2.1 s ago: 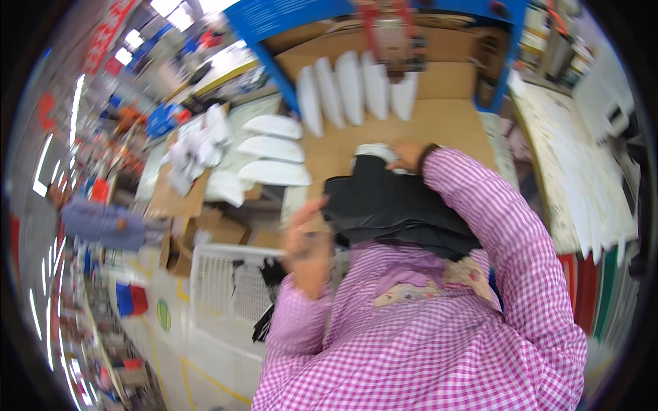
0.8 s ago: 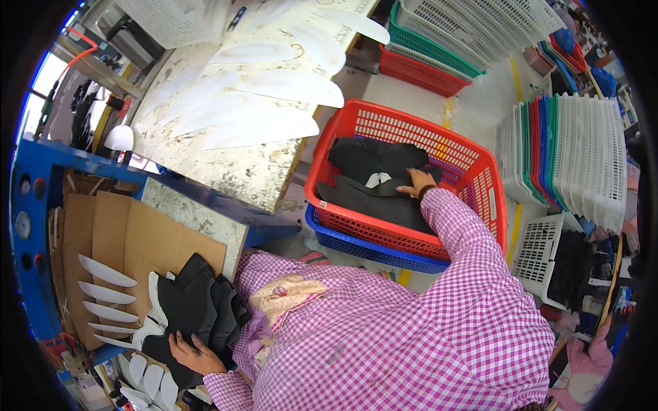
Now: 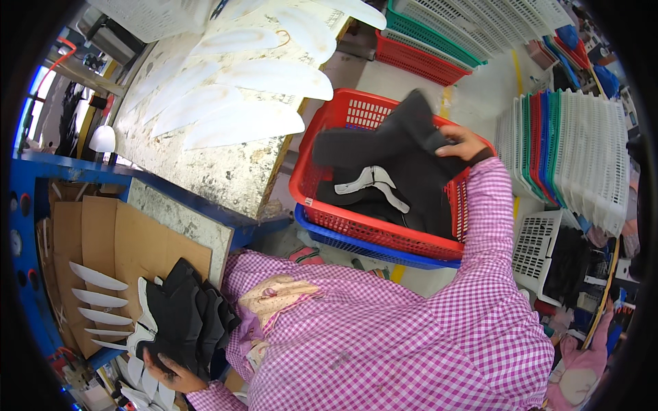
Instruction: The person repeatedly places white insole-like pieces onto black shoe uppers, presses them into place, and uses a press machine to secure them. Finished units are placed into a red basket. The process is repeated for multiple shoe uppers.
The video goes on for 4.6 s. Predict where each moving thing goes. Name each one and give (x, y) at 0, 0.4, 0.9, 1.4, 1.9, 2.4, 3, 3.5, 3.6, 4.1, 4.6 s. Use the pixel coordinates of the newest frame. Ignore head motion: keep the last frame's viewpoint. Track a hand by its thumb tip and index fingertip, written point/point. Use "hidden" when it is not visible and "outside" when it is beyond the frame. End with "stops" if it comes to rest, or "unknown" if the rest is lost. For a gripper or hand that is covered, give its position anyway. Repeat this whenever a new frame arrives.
black shoe upper with white collar: (396, 146) (266, 180) (93, 376) (187, 322) (179, 394) hidden hidden hidden hidden hidden hidden
black shoe upper with white collar: (386, 200) (386, 200) (368, 165) (374, 163) (416, 117) (82, 341) (195, 326) (203, 319) stops
black shoe upper with white collar: hidden hidden hidden hidden hidden hidden hidden (375, 178) (374, 179) (370, 180) (411, 153)
left hand: (160, 354)/(146, 346) (274, 284)/(226, 218) unknown
right hand: (433, 156)/(431, 145) (386, 150)/(363, 122) (366, 179)/(371, 155) (406, 151)/(397, 145) (475, 146)/(453, 106) (161, 240)/(118, 189) (350, 114)/(334, 111) (389, 192)/(392, 167) (385, 203)/(386, 176) (367, 176)/(368, 156) (422, 114)/(403, 97)

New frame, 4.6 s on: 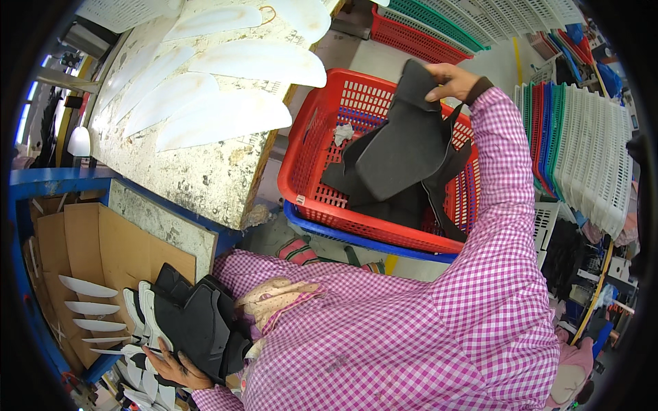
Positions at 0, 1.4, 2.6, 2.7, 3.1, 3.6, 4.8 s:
bunch of black shoe uppers: (391, 203) (391, 203) (366, 185) (372, 183) (423, 179) outside (196, 374)
black shoe upper with white collar: (411, 144) (439, 186) (383, 189) (389, 186) (426, 160) outside (176, 352)
left hand: (174, 354)/(156, 341) (175, 354)/(157, 342) (178, 353)/(158, 341) (179, 354)/(157, 342) (165, 376)/(146, 355) outside (182, 358)/(154, 361)
right hand: (425, 101)/(404, 81) (438, 165)/(421, 158) (384, 168)/(372, 146) (394, 169)/(382, 147) (459, 161)/(456, 130) unknown

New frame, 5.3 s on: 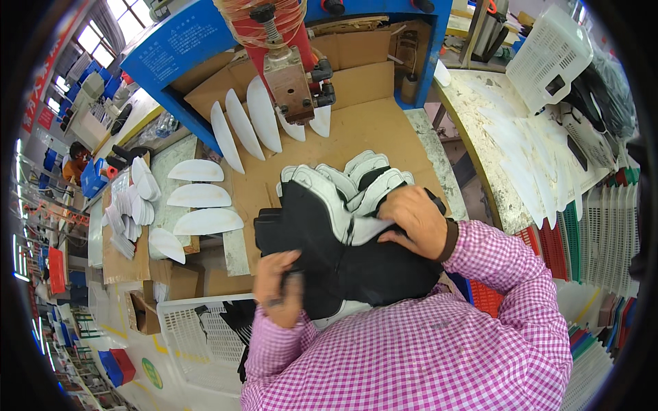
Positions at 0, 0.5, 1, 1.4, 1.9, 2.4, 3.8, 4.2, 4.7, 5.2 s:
black shoe upper with white collar: (344, 252) (318, 233) (315, 197) (305, 162) (243, 151) (323, 159) (336, 153) (248, 154) (308, 185) (364, 215)
left hand: (299, 276)/(292, 260) (263, 282)/(267, 253) (252, 233)/(257, 220) (230, 218)/(230, 198) (189, 230)/(189, 220) (240, 209)/(255, 200) (261, 193)/(253, 182) (188, 217)/(189, 217) (208, 246)/(201, 227) (249, 263)/(253, 263)
right hand: (386, 241)/(382, 214) (353, 197)/(345, 175) (407, 163)/(383, 158) (403, 144)/(399, 127) (332, 105)/(324, 103) (435, 126)/(424, 118) (437, 123)/(432, 113) (354, 114)/(349, 106) (432, 177)/(428, 156) (525, 203)/(529, 191)

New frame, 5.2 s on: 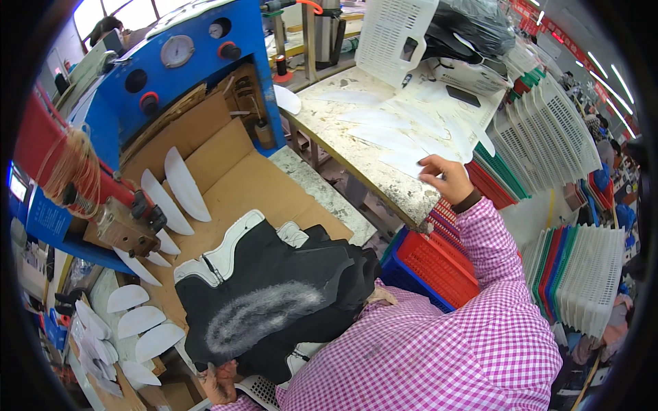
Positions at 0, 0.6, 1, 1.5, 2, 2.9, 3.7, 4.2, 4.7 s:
black shoe upper with white collar: (257, 293) (272, 297) (272, 297) (272, 297) (272, 297) (272, 297) (272, 297) (216, 328) (219, 315)
white half-moon insert piece: (406, 164) (432, 159) (423, 164) (405, 222) (251, 387) (235, 317) (242, 276) (246, 287) (230, 367)
left hand: (205, 364)/(209, 362) (168, 370)/(168, 359) (185, 363)/(181, 341) (306, 329)/(255, 247) (266, 405)/(212, 337) (227, 365)/(158, 340) (249, 357)/(254, 348) (265, 320)/(247, 313) (263, 327)/(233, 313)
right hand: (423, 182)/(421, 168) (463, 177)/(461, 172) (459, 159)/(461, 157) (449, 200)/(447, 191) (318, 271)/(311, 259) (273, 241)/(274, 241) (293, 233)/(293, 236) (291, 242)/(292, 246) (304, 280)/(301, 268)

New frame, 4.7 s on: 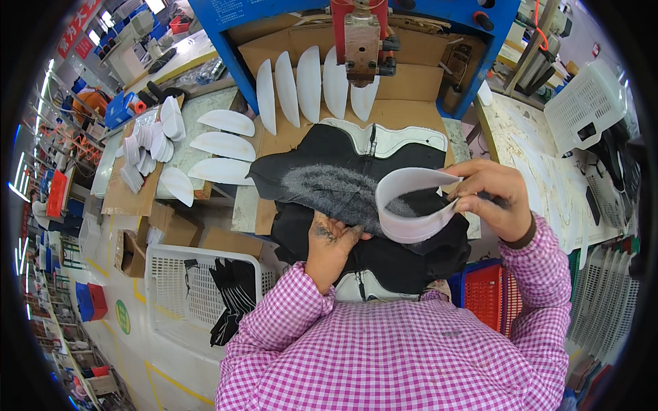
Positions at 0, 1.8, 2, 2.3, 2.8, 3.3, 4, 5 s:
black shoe upper with white collar: (355, 180) (333, 160) (336, 159) (340, 164) (350, 170) (344, 167) (333, 196) (323, 198)
white half-moon insert piece: (406, 203) (357, 196) (358, 194) (356, 181) (369, 199) (351, 198) (356, 216) (358, 204)
left hand: (359, 227)/(344, 195) (360, 204)/(358, 181) (354, 208)/(356, 192) (350, 202)/(352, 191) (342, 200)/(344, 183) (332, 196)/(333, 186) (324, 215)/(319, 205) (338, 203)/(326, 184)
right hand: (458, 208)/(461, 198) (398, 238)/(354, 210) (391, 234)/(340, 201) (380, 230)/(338, 207) (413, 239)/(414, 231) (418, 235)/(409, 221) (422, 222)/(419, 182) (378, 234)/(366, 206)

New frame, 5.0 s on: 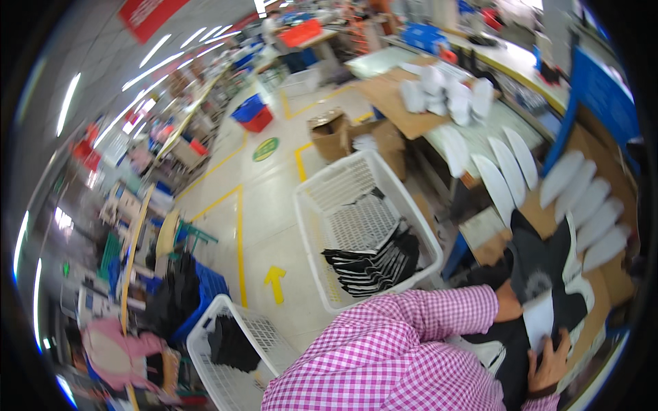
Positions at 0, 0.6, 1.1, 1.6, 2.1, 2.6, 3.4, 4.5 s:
black shoe upper with white collar: (540, 293) (552, 277) (553, 282) (562, 303) (554, 288) (558, 303) (472, 196) (493, 206)
white half-moon insert piece: (539, 319) (541, 306) (543, 304) hidden hidden hidden (446, 223) (504, 240)
left hand: (530, 301)/(539, 282) (534, 298)/(538, 281) (536, 302)/(548, 281) (528, 315)/(546, 295) (529, 315)/(553, 285) (534, 322)/(554, 307) (423, 221)/(435, 216) (487, 261)/(491, 245)
right hand: (526, 348)/(543, 326) (507, 332)/(511, 306) (504, 333)/(508, 309) (500, 332)/(504, 307) (493, 339)/(502, 310) (494, 338)/(504, 312) (528, 309)/(541, 271) (514, 242)/(520, 220)

